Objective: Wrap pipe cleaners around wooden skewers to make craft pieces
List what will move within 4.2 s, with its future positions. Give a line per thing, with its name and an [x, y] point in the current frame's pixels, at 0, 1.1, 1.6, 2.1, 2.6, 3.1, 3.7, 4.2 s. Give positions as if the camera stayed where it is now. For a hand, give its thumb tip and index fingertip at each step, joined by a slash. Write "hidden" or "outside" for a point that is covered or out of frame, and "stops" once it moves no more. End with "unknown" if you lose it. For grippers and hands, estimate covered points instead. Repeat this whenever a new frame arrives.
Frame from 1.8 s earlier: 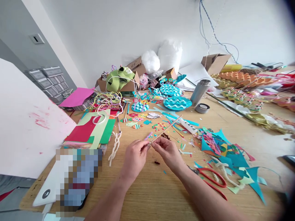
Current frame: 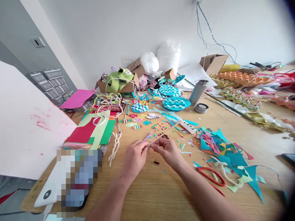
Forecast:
left hand: [148, 146]/[151, 144] [151, 147]/[151, 151] [151, 147]/[154, 150] [147, 145]/[150, 145] [147, 145]/[150, 146] [151, 147]/[152, 151] [151, 147]/[153, 145] [147, 144]/[149, 144]

